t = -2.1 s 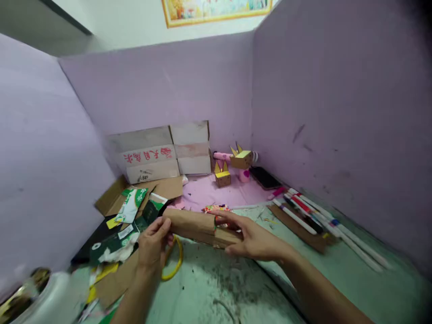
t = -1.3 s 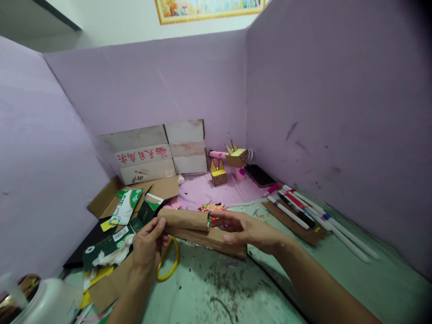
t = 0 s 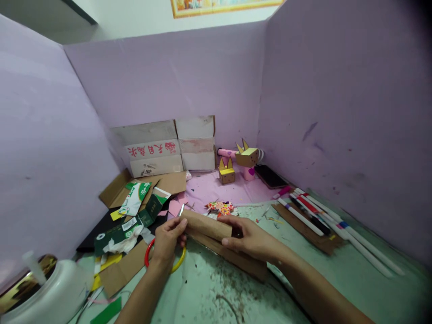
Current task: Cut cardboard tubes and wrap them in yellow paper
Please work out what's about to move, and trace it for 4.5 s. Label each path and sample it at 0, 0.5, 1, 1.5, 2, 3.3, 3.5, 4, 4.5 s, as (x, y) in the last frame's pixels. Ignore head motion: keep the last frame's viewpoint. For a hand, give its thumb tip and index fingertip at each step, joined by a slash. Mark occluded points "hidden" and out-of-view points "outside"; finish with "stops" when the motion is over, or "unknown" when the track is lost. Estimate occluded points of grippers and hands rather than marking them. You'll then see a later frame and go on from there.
short brown cardboard tube: (207, 227) (209, 215) (207, 226) (207, 218) (212, 220) (210, 218) (211, 227) (211, 227) (215, 237)
left hand: (190, 220)/(188, 221) (180, 214)/(179, 212) (185, 221)/(184, 217) (191, 225)/(185, 214) (198, 231)/(190, 219) (194, 231)/(189, 218) (206, 241)/(203, 223) (203, 239)/(203, 222) (205, 248)/(214, 224)
right hand: (222, 245)/(215, 222) (224, 225)/(217, 222) (225, 213)/(221, 214) (229, 209)/(226, 223) (231, 210)/(234, 224) (228, 211)/(225, 219) (226, 214)/(229, 226) (228, 218)/(226, 219) (219, 235)/(224, 245)

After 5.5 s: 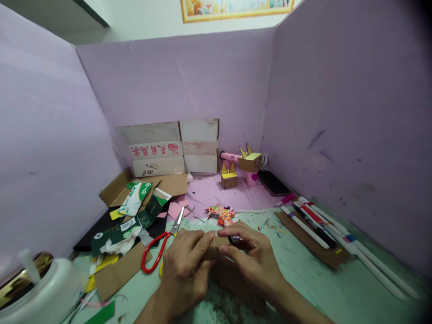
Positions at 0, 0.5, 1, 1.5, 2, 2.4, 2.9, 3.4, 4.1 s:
short brown cardboard tube: (215, 248) (211, 258) (215, 285) (214, 286) (213, 278) (211, 261) (211, 250) (215, 254) (224, 263)
left hand: (207, 254)/(216, 235) (209, 271)/(218, 242) (220, 314)/(228, 295) (221, 307)/(229, 273) (218, 301)/(222, 283) (220, 276)/(225, 272) (215, 265)/(213, 233) (206, 263)/(204, 230) (203, 234)/(201, 230)
right hand: (220, 247)/(217, 237) (235, 250)/(218, 243) (238, 270)/(220, 269) (244, 275)/(223, 275) (232, 263)/(220, 256) (231, 270)/(227, 263) (230, 289)/(206, 223) (219, 301)/(206, 230) (218, 236)/(203, 260)

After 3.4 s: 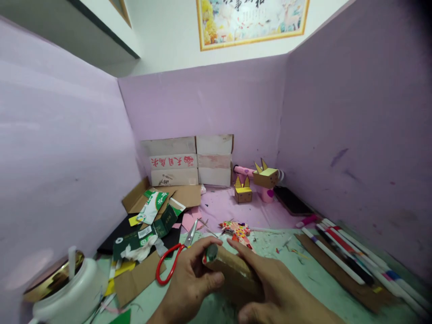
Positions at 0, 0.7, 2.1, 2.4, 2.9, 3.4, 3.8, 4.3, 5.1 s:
short brown cardboard tube: (233, 271) (241, 282) (212, 234) (223, 244) (221, 246) (222, 241) (228, 248) (226, 249) (231, 252)
left hand: (225, 279)/(221, 245) (219, 249)/(216, 245) (196, 232)/(192, 235) (203, 236)/(200, 239) (207, 237)/(206, 237) (208, 241)/(208, 234) (216, 248)/(222, 252) (221, 257)/(219, 250) (219, 256)/(218, 274)
right hand: (237, 323)/(223, 244) (235, 253)/(220, 276) (256, 241)/(252, 241) (251, 249)/(244, 257) (252, 260)/(241, 257) (242, 247)/(232, 242) (243, 248)/(239, 255) (236, 262)/(232, 260) (243, 251)/(242, 256)

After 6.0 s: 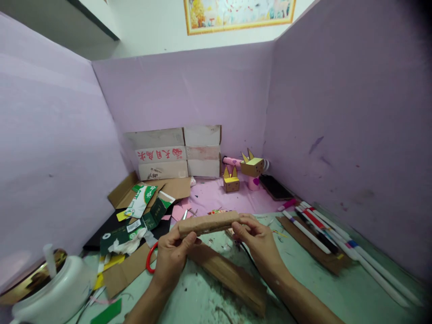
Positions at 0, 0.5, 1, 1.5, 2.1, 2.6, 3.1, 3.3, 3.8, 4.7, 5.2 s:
short brown cardboard tube: (210, 223) (213, 220) (212, 223) (230, 226) (228, 247) (232, 243) (231, 244) (227, 247) (211, 234) (226, 307) (217, 262)
left hand: (196, 232)/(199, 240) (191, 226)/(193, 221) (192, 230)/(191, 235) (208, 243)/(205, 238) (211, 258)/(217, 234) (215, 240)/(219, 241) unknown
right hand: (232, 224)/(231, 224) (231, 223)/(228, 223) (229, 230)/(233, 233) (237, 224)/(231, 213) (222, 264)/(220, 229) (234, 250)/(227, 234) (240, 248)/(229, 230) (232, 247)/(229, 235) (236, 235)/(240, 213) (221, 283)/(224, 279) (212, 275)/(208, 250)

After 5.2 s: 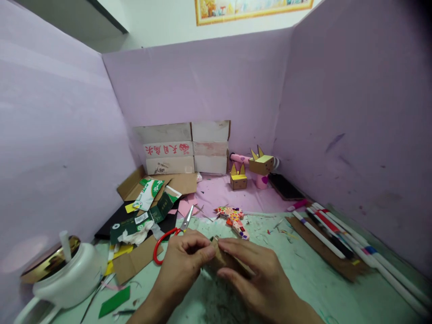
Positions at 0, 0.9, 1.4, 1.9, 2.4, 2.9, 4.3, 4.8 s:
short brown cardboard tube: (226, 260) (208, 241) (208, 245) (209, 238) (209, 240) (211, 232) stops
left hand: (217, 248)/(215, 256) (208, 240)/(212, 251) (205, 243)/(213, 253) (214, 240)/(212, 254) (214, 247)/(210, 260) (207, 234)/(209, 241) (199, 223)/(201, 232) (196, 221)/(199, 230)
right hand: (221, 273)/(217, 248) (218, 238)/(207, 233) (217, 245)/(205, 238) (218, 238)/(208, 228) (218, 242)/(209, 238) (224, 240)/(215, 222) (221, 239)/(220, 210) (223, 233)/(223, 219)

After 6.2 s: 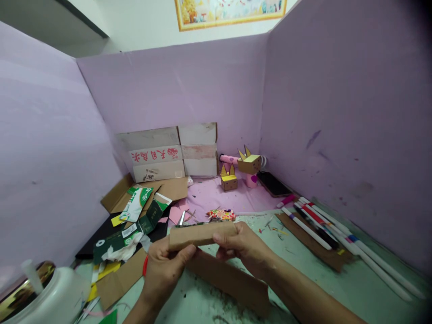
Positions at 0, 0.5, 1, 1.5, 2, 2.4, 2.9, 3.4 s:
short brown cardboard tube: (203, 237) (201, 237) (201, 234) (201, 238) (199, 236) (200, 236) (210, 265) (210, 246)
left hand: (195, 245)/(198, 250) (191, 248)/(194, 257) (170, 225)/(177, 214) (191, 238)/(192, 231) (185, 235)/(190, 228) (183, 234)/(189, 229) (188, 246)/(196, 232) (182, 231)/(186, 219)
right hand: (212, 238)/(206, 236) (209, 241)/(208, 238) (212, 242)/(209, 237) (219, 219)/(225, 237) (221, 217)/(224, 233) (223, 213)/(228, 230) (207, 256)/(209, 270) (209, 247)/(203, 244)

